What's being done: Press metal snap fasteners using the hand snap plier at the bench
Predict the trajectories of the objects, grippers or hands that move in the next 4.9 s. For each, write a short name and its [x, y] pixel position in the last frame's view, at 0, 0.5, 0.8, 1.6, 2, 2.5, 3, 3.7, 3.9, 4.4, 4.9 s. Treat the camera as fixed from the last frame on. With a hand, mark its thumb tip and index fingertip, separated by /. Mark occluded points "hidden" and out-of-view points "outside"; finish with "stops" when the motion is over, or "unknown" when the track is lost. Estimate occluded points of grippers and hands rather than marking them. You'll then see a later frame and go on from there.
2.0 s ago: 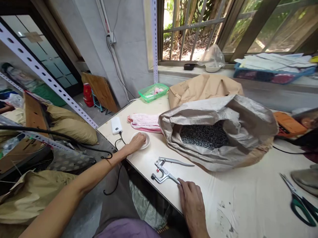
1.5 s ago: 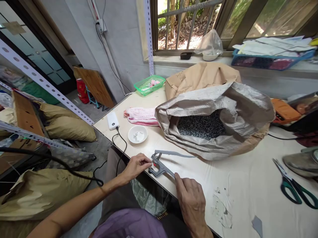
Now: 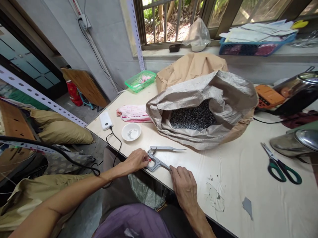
left hand: [145, 162]/[145, 164] [145, 163]/[144, 165] [145, 165]/[144, 166] [147, 165]/[145, 167] [147, 165]/[145, 167] [149, 164]/[145, 166] [164, 172]/[170, 153] [170, 165]/[166, 163] [167, 167]/[167, 154] [148, 162]/[143, 165] [143, 169]/[144, 169]
right hand: [174, 171]/[171, 168] [173, 171]/[169, 168] [173, 171]/[169, 168] [174, 151]/[169, 150] [169, 148]/[169, 147] [167, 167]/[170, 148] [169, 169]/[170, 153] [175, 163]/[174, 167] [173, 166]/[173, 156] [168, 169]/[166, 164] [172, 165]/[171, 164]

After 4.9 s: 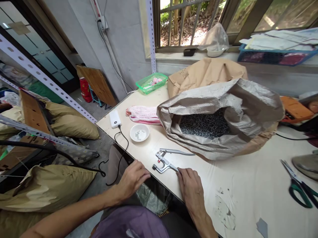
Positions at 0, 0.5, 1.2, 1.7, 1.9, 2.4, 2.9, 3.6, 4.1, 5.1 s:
silver hand snap plier: [168, 163] [169, 161] [167, 163] [167, 164] [165, 165] [165, 166] [166, 166] [166, 166] [166, 166] [173, 170]
small snap fastener: hidden hidden [153, 157] [156, 162] [155, 163] [156, 164] [156, 165] [155, 165] [155, 165] hidden
left hand: [149, 172]/[150, 173] [143, 135]/[145, 135] [151, 158]/[153, 158] [155, 163]/[155, 165] [154, 165]/[153, 167] [154, 168]/[151, 169] [154, 168]/[152, 169] [154, 168]/[151, 170] [155, 168]/[151, 169] [173, 174]/[173, 162]
right hand: [179, 173]/[177, 170] [179, 172]/[178, 168] [178, 173]/[176, 168] [179, 175]/[175, 170] [178, 175]/[175, 169] [177, 174]/[175, 171] [178, 159]/[173, 152] [171, 169]/[178, 150] [176, 174]/[179, 161] [178, 176]/[181, 164]

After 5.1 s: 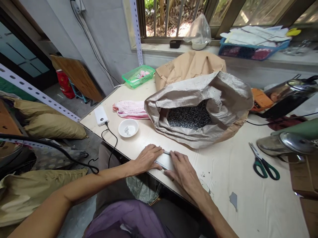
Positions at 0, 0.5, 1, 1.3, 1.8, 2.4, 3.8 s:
silver hand snap plier: [162, 161] [155, 160] [155, 159] stops
left hand: [163, 165]/[162, 153] [145, 161]/[141, 162] [140, 158]/[141, 159] [137, 172]/[140, 172] [125, 127]/[125, 128] [126, 127]/[129, 129] [140, 144]/[140, 144]
right hand: [167, 166]/[169, 154] [166, 169]/[166, 163] [165, 166]/[165, 168] stops

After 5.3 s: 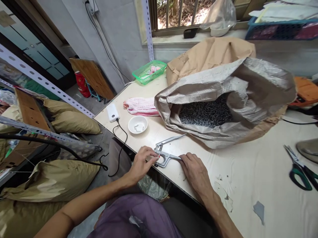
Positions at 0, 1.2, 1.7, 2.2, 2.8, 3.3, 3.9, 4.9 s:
silver hand snap plier: [168, 153] [168, 156] [168, 156] [168, 156] [173, 161] [165, 159] [165, 157] [166, 153]
left hand: [157, 157]/[158, 158] [155, 157]/[153, 160] [155, 157]/[153, 160] [161, 159]/[161, 152] [172, 165]/[171, 161] [153, 150]/[150, 152] [158, 167]/[161, 167] [147, 154]/[146, 154]
right hand: [180, 159]/[179, 160] [179, 164]/[177, 163] [175, 163]/[181, 142] [178, 161]/[179, 152] [183, 166]/[181, 169] [178, 169]/[178, 164] [186, 154]/[181, 151] [187, 141]/[183, 145]

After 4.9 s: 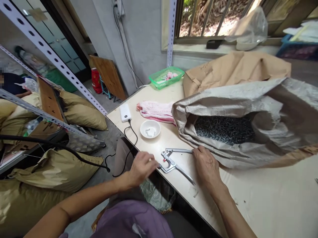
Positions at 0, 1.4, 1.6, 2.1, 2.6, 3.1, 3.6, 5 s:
silver hand snap plier: [175, 163] [174, 163] [174, 162] [174, 164] [174, 165] [179, 169] [172, 166] [177, 165]
left hand: [156, 161]/[155, 161] [160, 162]/[159, 164] [160, 163]/[159, 164] [161, 165]/[159, 166] [163, 165]/[161, 162] [181, 176]/[178, 170] [162, 154]/[161, 154] [150, 174]/[153, 176]
right hand: [200, 154]/[194, 158] [180, 170]/[178, 169] [179, 169]/[178, 169] [181, 174]/[186, 153] [183, 175]/[186, 161] [184, 174]/[182, 176] [205, 171]/[206, 158] [186, 173]/[185, 173]

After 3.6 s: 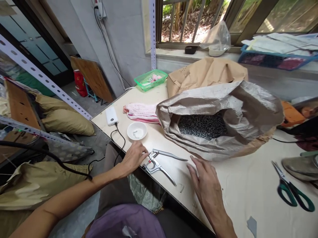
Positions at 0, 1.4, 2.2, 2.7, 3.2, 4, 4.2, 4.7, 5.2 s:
silver hand snap plier: [160, 165] [164, 163] [166, 163] [164, 163] [163, 164] [163, 164] [163, 164] [168, 167] [169, 167]
left hand: [150, 154]/[149, 154] [140, 175]/[142, 177] [135, 133]/[136, 132] [151, 162]/[151, 163] [151, 165]/[150, 166] [151, 167]/[149, 168] [151, 167]/[148, 167] [167, 175]/[174, 158] [172, 173]/[168, 168]
right hand: [188, 165]/[189, 153] [173, 170]/[172, 170] [173, 170]/[173, 169] [174, 172]/[172, 171] [172, 171]/[172, 173] [168, 169]/[174, 149] [170, 169]/[173, 155] [173, 174]/[174, 159] [177, 171]/[176, 174]

